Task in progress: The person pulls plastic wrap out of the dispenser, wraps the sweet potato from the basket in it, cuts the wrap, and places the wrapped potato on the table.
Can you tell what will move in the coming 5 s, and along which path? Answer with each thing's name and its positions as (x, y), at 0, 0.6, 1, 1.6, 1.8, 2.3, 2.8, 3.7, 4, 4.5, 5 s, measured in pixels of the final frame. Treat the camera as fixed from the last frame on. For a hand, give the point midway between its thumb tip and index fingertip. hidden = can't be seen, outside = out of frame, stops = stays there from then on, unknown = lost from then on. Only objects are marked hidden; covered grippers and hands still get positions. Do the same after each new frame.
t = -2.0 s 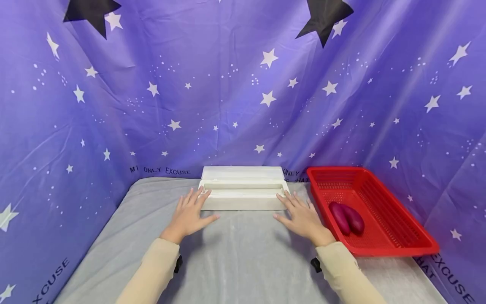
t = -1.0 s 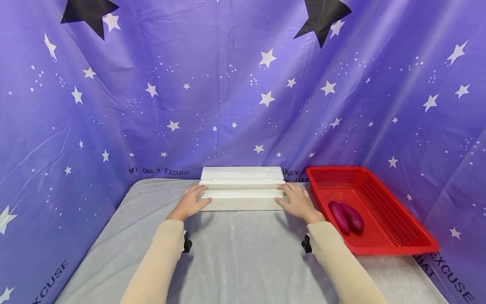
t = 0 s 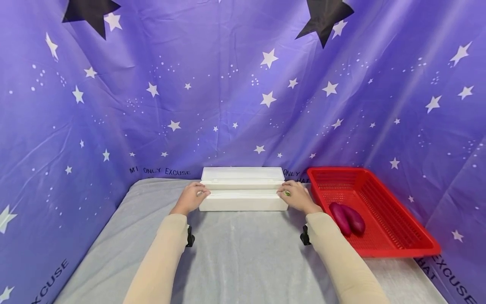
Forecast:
clear plastic wrap: (243, 190) (244, 190) (244, 190) (244, 188) (244, 188) (244, 187) (244, 186) (244, 182) (244, 180) (244, 177) (245, 174)
left hand: (211, 194) (210, 192) (211, 189) (210, 184) (210, 184) (209, 182) (207, 180) (204, 174) (203, 172) (201, 169) (198, 164)
right hand: (283, 194) (282, 194) (283, 192) (284, 187) (285, 187) (286, 185) (288, 182) (292, 177) (294, 175) (298, 171) (301, 166)

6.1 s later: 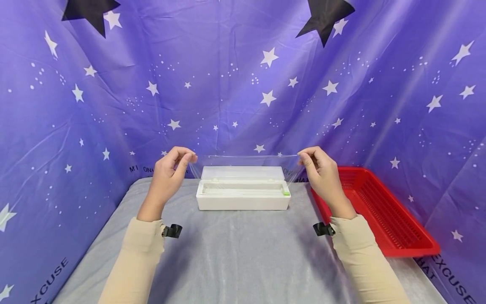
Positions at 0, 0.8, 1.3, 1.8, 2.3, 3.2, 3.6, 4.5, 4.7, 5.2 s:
clear plastic wrap: (245, 168) (245, 170) (246, 176) (246, 197) (246, 214) (246, 231) (246, 236) (246, 239) stops
left hand: (194, 156) (193, 160) (203, 168) (205, 188) (207, 209) (208, 250) (207, 258) (207, 262) (207, 256) (211, 238)
right hand: (305, 156) (306, 162) (302, 168) (298, 188) (294, 210) (292, 251) (292, 261) (289, 263) (290, 257) (296, 242)

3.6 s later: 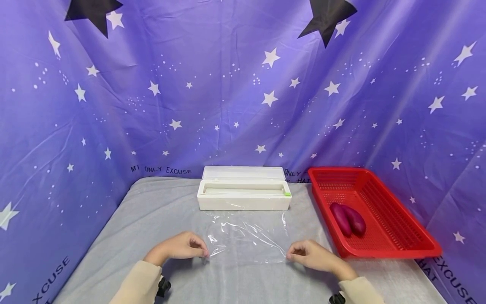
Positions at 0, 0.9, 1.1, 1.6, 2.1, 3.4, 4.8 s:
clear plastic wrap: (247, 236) (248, 240) (248, 241) (254, 250) stops
left hand: (208, 258) (208, 262) (208, 256) (212, 238) (222, 223) (246, 216) (276, 217)
right hand: (293, 262) (290, 263) (291, 257) (297, 242) (312, 222) (349, 203) (358, 221)

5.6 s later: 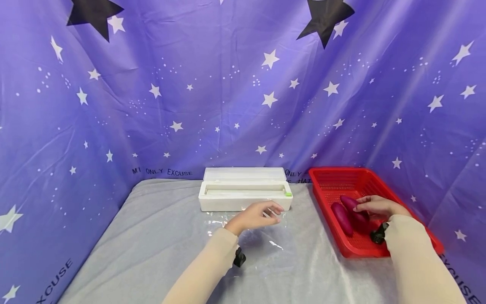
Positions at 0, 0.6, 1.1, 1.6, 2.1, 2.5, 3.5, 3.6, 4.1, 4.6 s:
purple sweet potato: (354, 207) (345, 204) (330, 200) (314, 206) (302, 209) (292, 210) (270, 215) (268, 217) (260, 226) (255, 241)
left hand: (285, 218) (292, 213) (303, 208) (307, 204) (303, 206) (292, 208) (266, 215) (264, 217) (256, 227) (251, 243)
right hand: (362, 208) (351, 203) (337, 199) (320, 205) (309, 208) (302, 212) (283, 219) (281, 220) (273, 229) (268, 244)

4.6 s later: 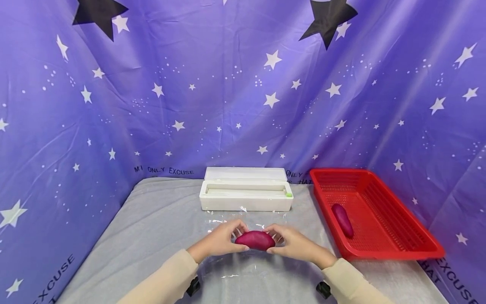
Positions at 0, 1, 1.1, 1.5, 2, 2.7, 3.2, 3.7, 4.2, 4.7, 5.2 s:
purple sweet potato: (255, 241) (252, 258) (252, 258) (252, 257) (252, 256) (252, 256) (252, 256) (252, 256) (252, 253) (251, 247) (250, 242)
left hand: (251, 243) (248, 263) (248, 264) (247, 263) (240, 260) (233, 283) (233, 275) (235, 263) (237, 254) (236, 242) (236, 237)
right hand: (268, 244) (264, 261) (264, 262) (265, 263) (278, 264) (284, 277) (282, 273) (280, 260) (278, 253) (278, 243) (277, 241)

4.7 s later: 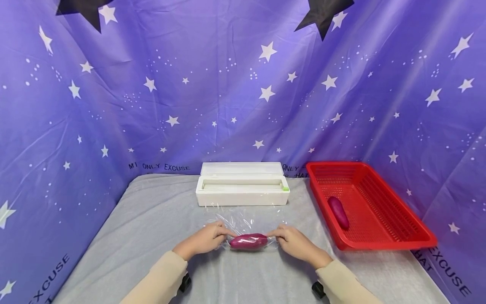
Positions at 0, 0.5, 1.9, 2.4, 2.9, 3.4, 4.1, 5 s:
clear plastic wrap: (246, 225) (245, 223) (251, 222) (246, 220) (246, 217) (245, 214) (248, 212) (247, 208)
purple sweet potato: (248, 242) (248, 237) (248, 235) (246, 235) (246, 233) (245, 229) (247, 225) (247, 217)
left hand: (234, 238) (233, 232) (247, 238) (248, 237) (242, 233) (240, 228) (248, 230) (248, 217)
right hand: (275, 238) (274, 235) (276, 219) (258, 238) (256, 236) (254, 229) (254, 225) (253, 218)

